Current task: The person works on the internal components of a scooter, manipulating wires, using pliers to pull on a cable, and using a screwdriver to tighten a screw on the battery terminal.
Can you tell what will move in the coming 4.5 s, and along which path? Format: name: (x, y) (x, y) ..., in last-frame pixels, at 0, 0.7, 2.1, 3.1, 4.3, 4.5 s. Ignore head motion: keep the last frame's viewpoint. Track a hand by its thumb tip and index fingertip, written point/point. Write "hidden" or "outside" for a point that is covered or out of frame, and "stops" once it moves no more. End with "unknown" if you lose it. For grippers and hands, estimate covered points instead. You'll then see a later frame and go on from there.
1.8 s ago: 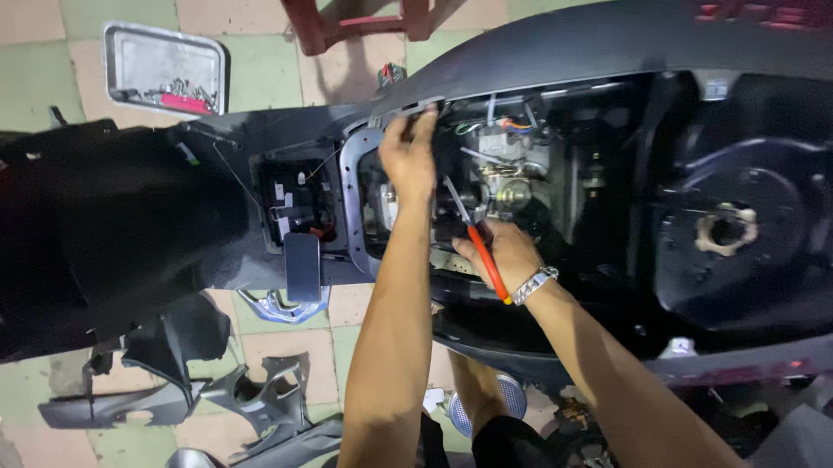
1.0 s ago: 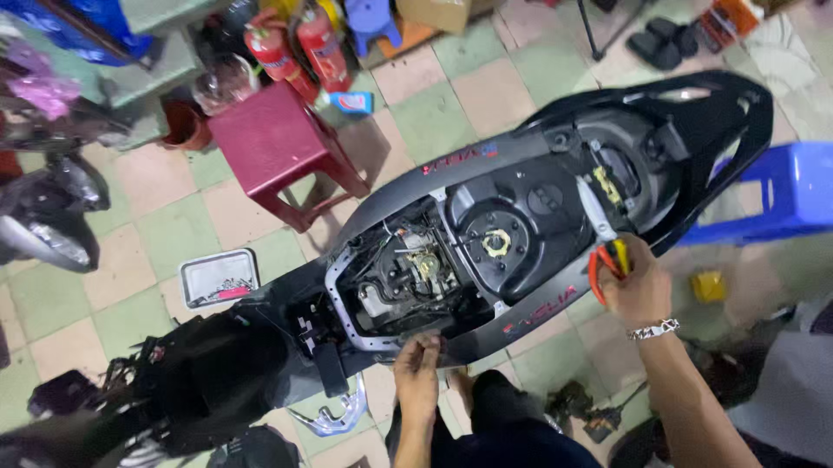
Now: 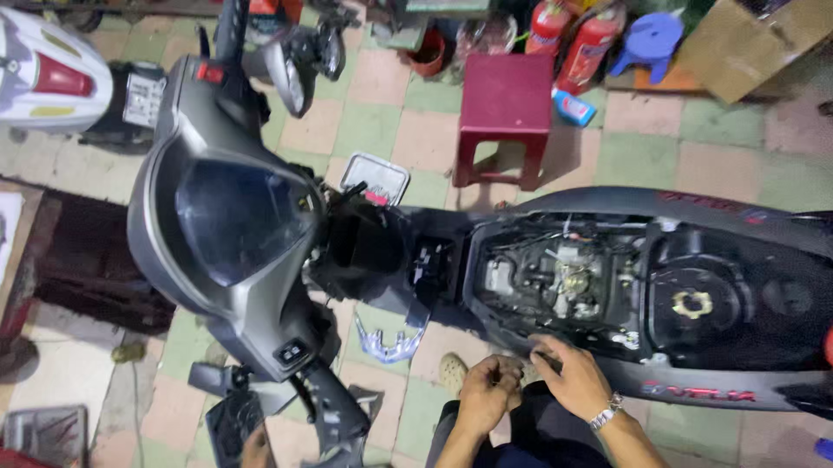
black smartphone: (420, 309) (420, 309) (420, 309) (420, 309) (420, 309) (424, 293)
silver wrench: (401, 210) (401, 210) (401, 210) (389, 206) (398, 271) hidden
white marker with green cap: (382, 217) (382, 217) (382, 217) (380, 211) (392, 271) (394, 282)
left hand: (513, 376)/(520, 371) (466, 336)/(468, 334) (422, 230)/(417, 229) (399, 210)/(393, 214) (403, 276)/(392, 275) (430, 297)/(402, 294)
right hand: (535, 358)/(534, 339) (491, 334)/(493, 324) (451, 274)/(451, 273) (449, 282)/(449, 281) (436, 289)/(436, 284) (436, 296)/(433, 289)

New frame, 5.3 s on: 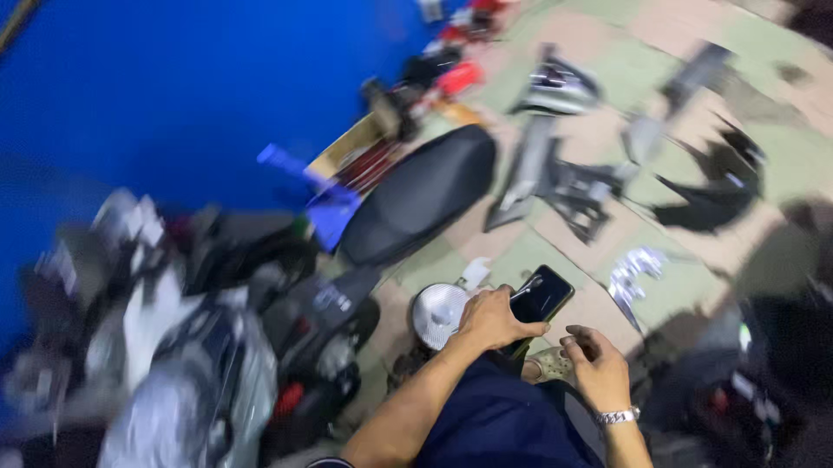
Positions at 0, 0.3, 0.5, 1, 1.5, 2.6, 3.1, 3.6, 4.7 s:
black smartphone: (539, 296) (376, 291) (224, 346) hidden hidden hidden hidden hidden hidden
silver wrench: hidden hidden hidden hidden (531, 278) outside outside outside outside
left hand: (540, 332)/(503, 303) (395, 314)/(370, 311) (234, 346)/(217, 373) (340, 286)/(340, 276) (539, 229)/(533, 238) outside outside outside outside
right hand: (566, 344)/(565, 333) (473, 305)/(472, 294) (423, 310)/(422, 298) (428, 280)/(429, 278) (561, 250)/(543, 246) outside outside outside outside

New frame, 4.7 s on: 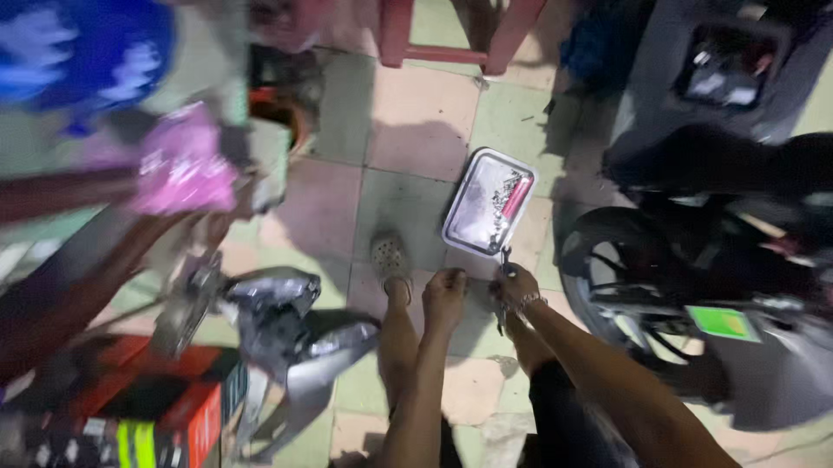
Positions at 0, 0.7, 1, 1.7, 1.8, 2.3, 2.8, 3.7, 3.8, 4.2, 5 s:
silver wrench: (504, 286) (488, 206) hidden hidden hidden hidden hidden hidden hidden hidden hidden
dark red plastic stool: (456, 36) (456, 36) outside outside outside stops
left hand: (464, 271)/(462, 271) (464, 175)/(457, 172) outside outside outside outside outside outside unknown
right hand: (494, 273)/(498, 270) (477, 202)/(478, 207) (537, 44)/(531, 49) (545, 5)/(540, 21) (551, 13)/(554, 30) outside outside outside outside outside outside

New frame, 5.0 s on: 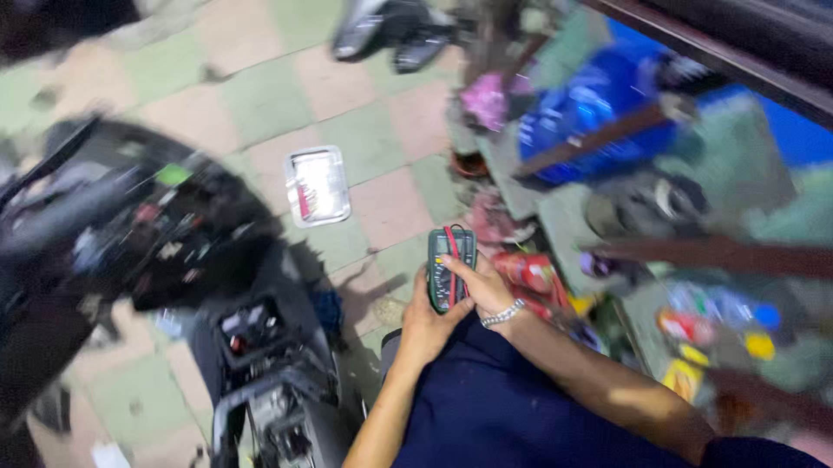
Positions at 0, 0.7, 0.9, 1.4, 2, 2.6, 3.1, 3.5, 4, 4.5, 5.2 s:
green multimeter with leads: (450, 266) (568, 218) (569, 214) (564, 214) hidden hidden hidden hidden hidden hidden hidden
left hand: (469, 301)/(428, 262) (553, 304)/(537, 290) (546, 300)/(527, 286) (511, 305)/(493, 297) (423, 341)/(419, 339) (380, 321)/(380, 317) (375, 303)/(378, 300) (374, 302)/(376, 300) (341, 341)/(342, 343) (322, 354)/(322, 356) (340, 346)/(340, 346)
right hand: (448, 261)/(446, 247) (556, 224)/(554, 220) (561, 216)/(556, 212) (542, 223)/(528, 228) (407, 308)/(407, 307) (291, 341)/(287, 348) (301, 325)/(300, 322) (295, 332)/(295, 332) (299, 329)/(297, 329) (318, 372)/(319, 373) (325, 360)/(324, 370)

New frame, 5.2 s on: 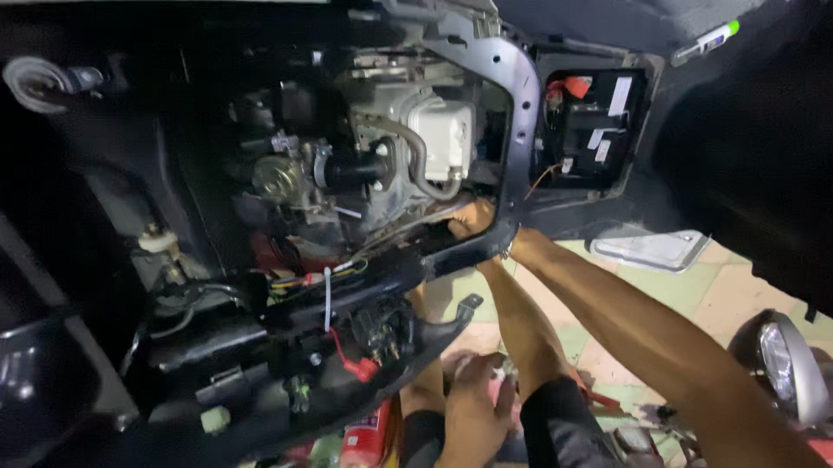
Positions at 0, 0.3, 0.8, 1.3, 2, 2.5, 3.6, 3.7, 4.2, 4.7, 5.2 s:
left hand: (512, 379)/(505, 361) (531, 391)/(524, 352) (523, 378)/(515, 351) (538, 194)/(523, 170) (532, 176)/(513, 171) (518, 265)/(516, 253) (533, 248)/(528, 242) (533, 250)/(522, 244) (558, 273)/(555, 265) (535, 438)/(530, 417) outside
right hand: (453, 225)/(435, 212) (439, 225)/(429, 217) (460, 226)/(449, 210) (554, 220)/(558, 183) (574, 220)/(582, 183) (548, 220)/(543, 182) (530, 192)/(531, 188) (543, 203)/(541, 187) (567, 231)/(561, 221) (537, 394)/(532, 377) outside

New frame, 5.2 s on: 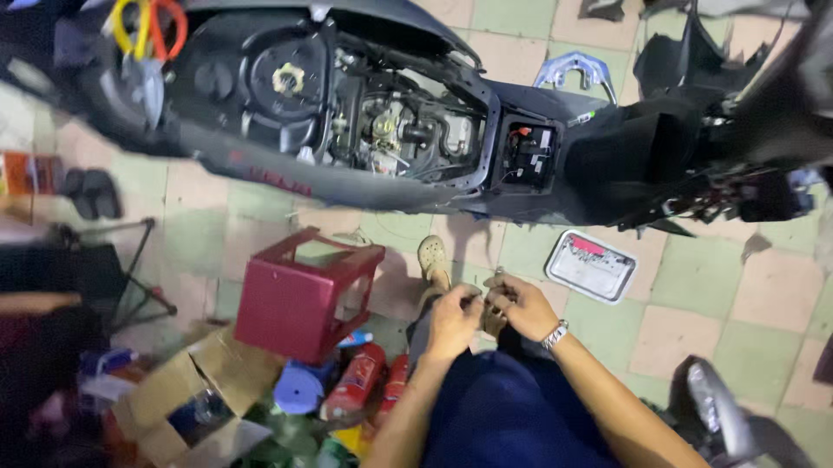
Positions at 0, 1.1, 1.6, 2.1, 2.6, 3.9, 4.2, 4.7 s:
blue-handled screwdriver: hidden hidden hidden (377, 234) (573, 182) (537, 158) (547, 153) (538, 148)
left hand: (479, 305)/(476, 298) (360, 209)/(356, 207) (352, 193)/(345, 191) (393, 242)/(384, 234) (511, 182)/(516, 171) (524, 169)/(528, 163) stops
right hand: (494, 301)/(490, 291) (416, 240)/(411, 230) (444, 232)/(442, 226) (464, 234)/(461, 224) (575, 181)/(562, 178) (546, 142)/(534, 150) (534, 155)/(537, 154) (528, 159)/(532, 154)

